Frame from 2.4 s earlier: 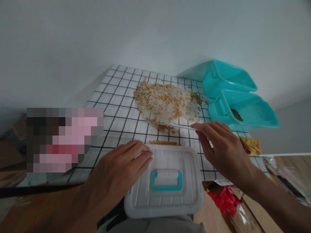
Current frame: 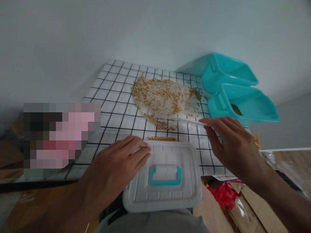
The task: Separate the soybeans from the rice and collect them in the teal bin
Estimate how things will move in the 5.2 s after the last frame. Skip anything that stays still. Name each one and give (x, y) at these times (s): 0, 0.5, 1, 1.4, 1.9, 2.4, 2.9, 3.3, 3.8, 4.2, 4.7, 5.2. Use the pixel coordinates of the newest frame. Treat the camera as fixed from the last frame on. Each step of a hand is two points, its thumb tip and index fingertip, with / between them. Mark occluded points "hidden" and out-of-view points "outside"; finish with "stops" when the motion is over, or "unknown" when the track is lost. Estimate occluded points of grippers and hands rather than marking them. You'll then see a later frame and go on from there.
white slotted plastic scraper: (196, 122) (189, 130) (188, 130) (188, 131) (189, 133) (189, 131) (187, 132) (186, 136) (186, 136) (187, 139) (186, 138) (187, 129)
right hand: (207, 131)/(200, 126) (205, 137)/(194, 132) (202, 136)/(192, 131) (202, 137)/(193, 131) (203, 139)/(194, 133) (204, 137)/(194, 131) (201, 138)/(191, 132) (202, 144)/(191, 138) (202, 144)/(191, 138) (202, 148)/(193, 141) (202, 146)/(192, 141) (199, 134)/(190, 129)

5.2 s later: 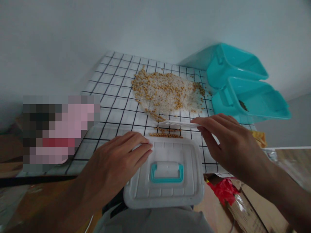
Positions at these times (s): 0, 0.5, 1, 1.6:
white slotted plastic scraper: (190, 125) (188, 108) (193, 104) (191, 122)
right hand: (203, 131)/(193, 125) (198, 111)/(191, 107) (205, 108)/(198, 102) (205, 127)/(195, 123)

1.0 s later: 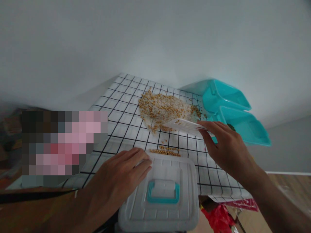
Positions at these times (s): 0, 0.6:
white slotted plastic scraper: (192, 127) (189, 142)
right hand: (201, 132)/(196, 126) (201, 149)/(193, 144)

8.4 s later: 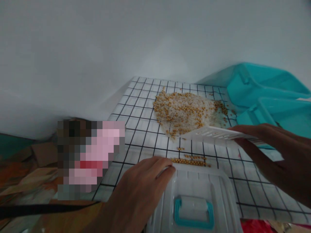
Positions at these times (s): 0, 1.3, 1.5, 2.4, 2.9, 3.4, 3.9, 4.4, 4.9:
white slotted plastic scraper: (221, 135) (220, 150) (221, 148) (222, 153) (220, 146) (232, 137) (273, 160) (280, 192) (247, 221)
left hand: (165, 176)/(175, 176) (159, 176)/(177, 177) (158, 177)/(177, 177) (157, 177)/(176, 176) (154, 179)/(175, 177) (170, 187)/(175, 178) (174, 210)/(178, 182) (167, 170)/(175, 170) (186, 189)/(181, 161)
right hand: (242, 143)/(234, 131) (237, 155)/(223, 142) (239, 153)/(225, 139) (243, 160)/(228, 145) (238, 151)/(225, 139) (252, 141)/(243, 127) (303, 174)/(299, 156) (297, 212)/outside (254, 232)/(258, 230)

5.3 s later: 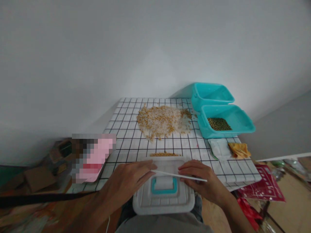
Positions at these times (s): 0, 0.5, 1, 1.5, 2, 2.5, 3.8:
white slotted plastic scraper: (177, 175) (171, 175) (151, 150) (134, 129) (113, 147) (120, 148) (128, 156)
left hand: (153, 171)/(157, 167) (152, 172)/(163, 171) unknown
right hand: (183, 182)/(178, 174) (183, 199)/(178, 176) (180, 182)/(175, 178) (179, 179)/(175, 177) stops

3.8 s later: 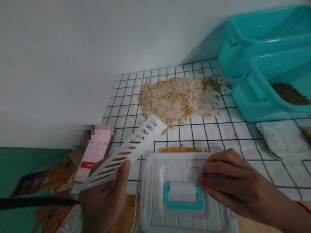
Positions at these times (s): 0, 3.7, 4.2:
white slotted plastic scraper: (125, 154) (129, 184) (161, 188)
left hand: (128, 161)/(125, 156) (131, 188)/(120, 190) (146, 190)/(141, 194)
right hand: (207, 190)/(201, 186) (212, 193)/(205, 185) (223, 186)/(225, 185)

